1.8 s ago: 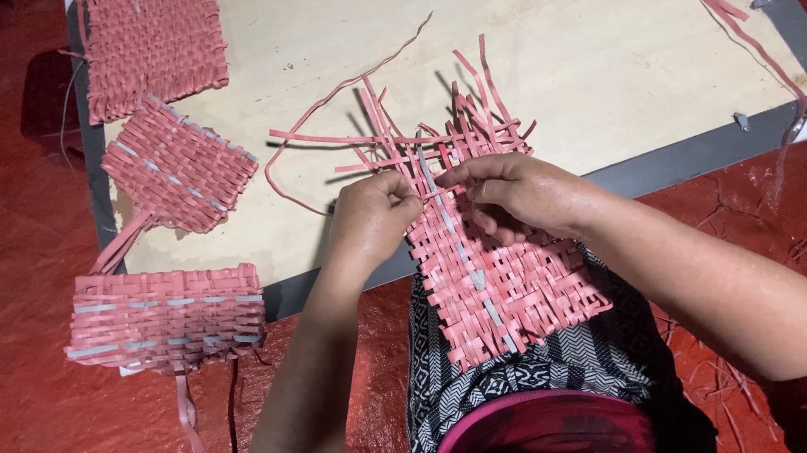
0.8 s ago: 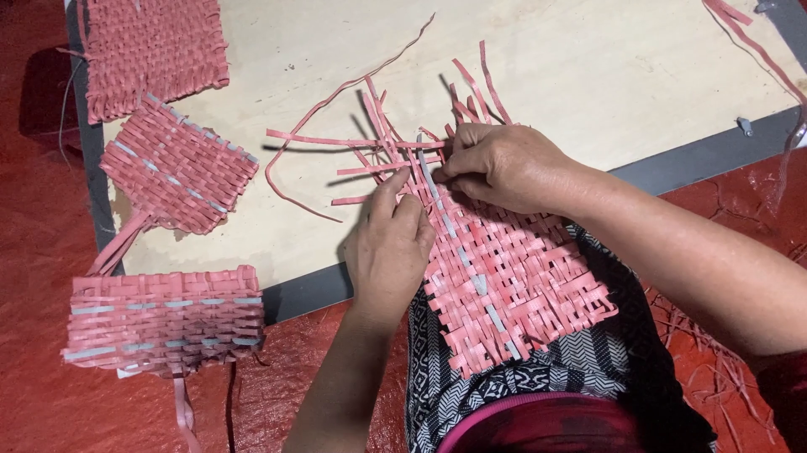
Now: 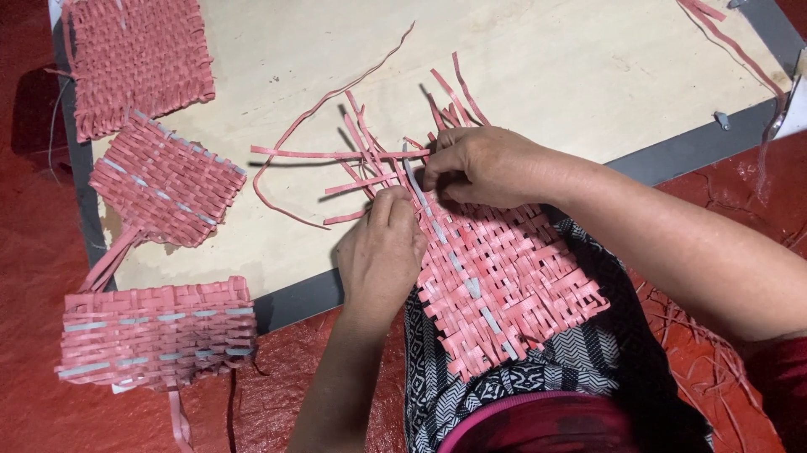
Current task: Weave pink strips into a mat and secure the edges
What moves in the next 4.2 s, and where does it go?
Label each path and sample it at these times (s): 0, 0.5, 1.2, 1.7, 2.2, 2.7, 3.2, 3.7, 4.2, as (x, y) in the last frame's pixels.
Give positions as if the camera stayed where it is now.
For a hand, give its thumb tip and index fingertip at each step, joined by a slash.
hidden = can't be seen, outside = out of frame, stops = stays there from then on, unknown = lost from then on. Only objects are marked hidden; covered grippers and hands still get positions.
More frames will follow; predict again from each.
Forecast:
left hand: (417, 237)/(405, 230) (399, 214)/(400, 221) (377, 173)/(383, 169) (421, 173)/(421, 174) (436, 161)/(436, 162) (418, 161)/(419, 165) (402, 180)/(405, 182) (395, 206)/(400, 201) (398, 220)/(399, 222)
right hand: (446, 190)/(429, 186) (441, 192)/(421, 159) (442, 197)/(439, 170) (474, 168)/(450, 146) (474, 163)/(450, 147) (478, 161)/(452, 144) (479, 163)/(453, 145) (459, 169)/(435, 169) (458, 178)/(440, 187)

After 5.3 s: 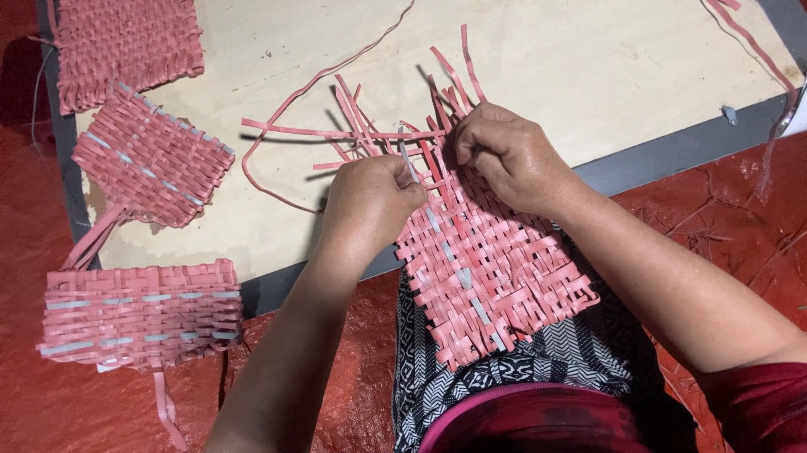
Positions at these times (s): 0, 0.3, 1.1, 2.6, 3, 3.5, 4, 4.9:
left hand: (413, 194)/(408, 199) (410, 195)/(404, 204) (393, 192)/(393, 202) (435, 155)/(433, 146) (395, 209)/(382, 203) (416, 217)/(392, 212) (377, 190)/(381, 173) (421, 181)/(427, 170)
right hand: (472, 149)/(461, 162) (472, 149)/(462, 163) (464, 156)/(455, 165) (430, 195)/(436, 174) (414, 182)/(418, 177) (432, 180)/(437, 176) (433, 178)/(435, 173) (432, 167)/(437, 167)

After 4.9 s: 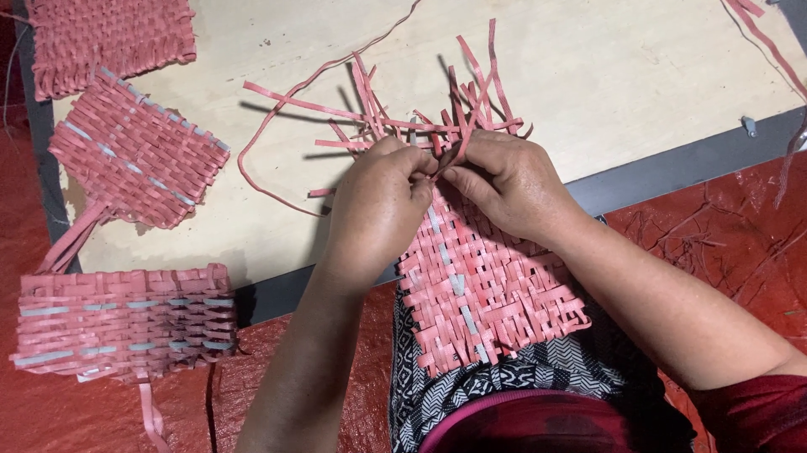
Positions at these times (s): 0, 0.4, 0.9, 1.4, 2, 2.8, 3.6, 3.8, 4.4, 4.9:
left hand: (426, 183)/(432, 172) (416, 184)/(426, 173) (401, 163)/(411, 159) (413, 127)/(420, 130) (452, 137)/(456, 130) (434, 205)/(431, 189) (440, 205)/(423, 181) (434, 203)/(421, 177) (424, 186)/(422, 185) (392, 169)/(403, 161)
right hand: (440, 169)/(444, 170) (444, 172)/(448, 169) (440, 190)/(430, 175) (446, 182)/(433, 176) (457, 176)/(448, 166) (513, 166)/(499, 162) (525, 144)/(534, 140) (523, 151)/(530, 144) (522, 155)/(535, 155) (531, 152)/(541, 149)

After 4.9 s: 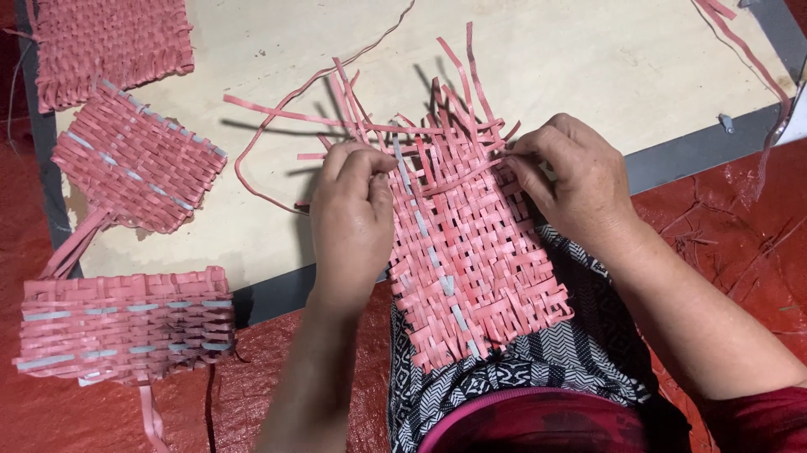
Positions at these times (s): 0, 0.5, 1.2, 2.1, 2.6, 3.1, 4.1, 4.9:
left hand: (378, 175)/(389, 168) (405, 221)/(401, 202) (434, 224)/(435, 178) (409, 177)/(408, 182) (415, 168)/(415, 162) (406, 171)/(408, 165) (389, 191)/(384, 193) (385, 182)/(392, 183)
right hand: (513, 157)/(521, 153) (518, 158)/(526, 156) (525, 163)/(524, 167) (450, 174)/(431, 168) (452, 167)/(438, 166) (456, 172)/(438, 172) (460, 167)/(434, 154) (460, 168)/(427, 150)

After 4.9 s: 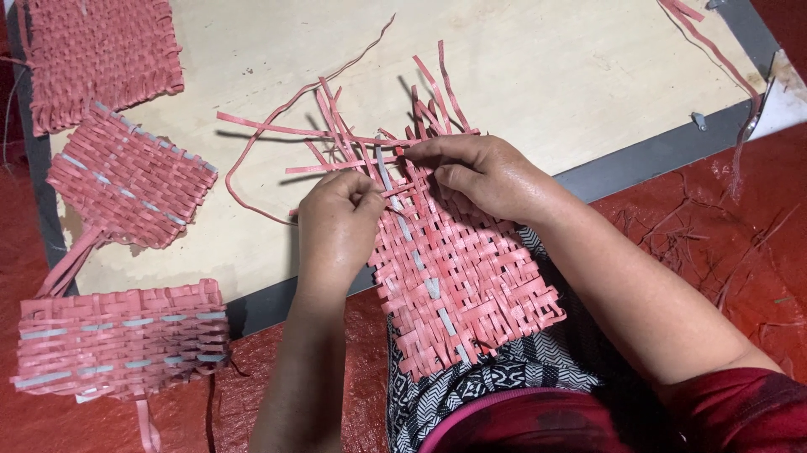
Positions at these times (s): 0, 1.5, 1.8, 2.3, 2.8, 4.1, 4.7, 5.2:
left hand: (370, 196)/(377, 197) (412, 210)/(398, 184) (415, 214)/(398, 186) (411, 224)/(392, 178) (409, 227)/(410, 193) (410, 226)/(410, 180) (443, 229)/(389, 205) (445, 236)/(391, 211)
right hand: (442, 180)/(409, 163) (460, 179)/(449, 165) (488, 175)/(472, 176) (500, 191)/(485, 192) (443, 186)/(439, 181) (456, 190)/(439, 188) (457, 197)/(422, 191) (481, 197)/(447, 158)

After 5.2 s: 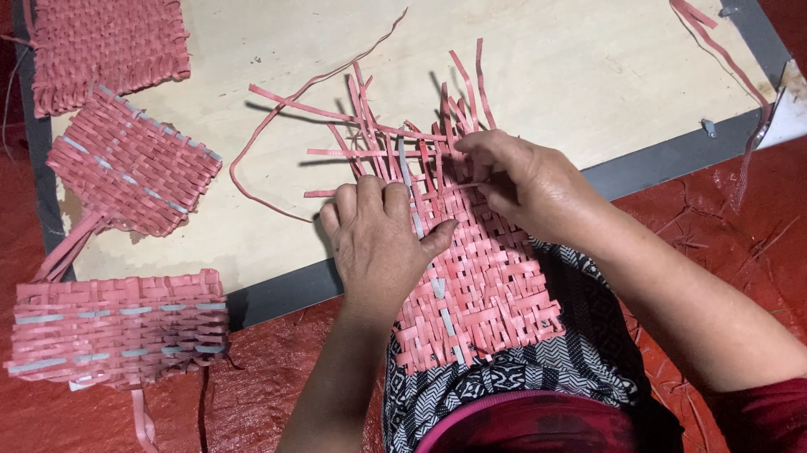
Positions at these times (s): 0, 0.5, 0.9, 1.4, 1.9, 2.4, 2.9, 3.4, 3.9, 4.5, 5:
left hand: (454, 231)/(402, 204) (468, 206)/(477, 174) (457, 188)/(455, 194) (426, 201)/(419, 203) (417, 208)/(414, 206) (415, 208)/(409, 210) (420, 205)/(408, 208) (422, 207)/(408, 212) (419, 200)/(408, 209) stops
right hand: (492, 193)/(460, 153) (482, 195)/(482, 176) (509, 196)/(492, 167) (469, 202)/(463, 185) (464, 202)/(457, 193) (463, 205)/(449, 197) (464, 200)/(453, 195) (463, 200)/(453, 194) (460, 200)/(454, 187) (459, 197)/(453, 188) (460, 198)/(454, 194)

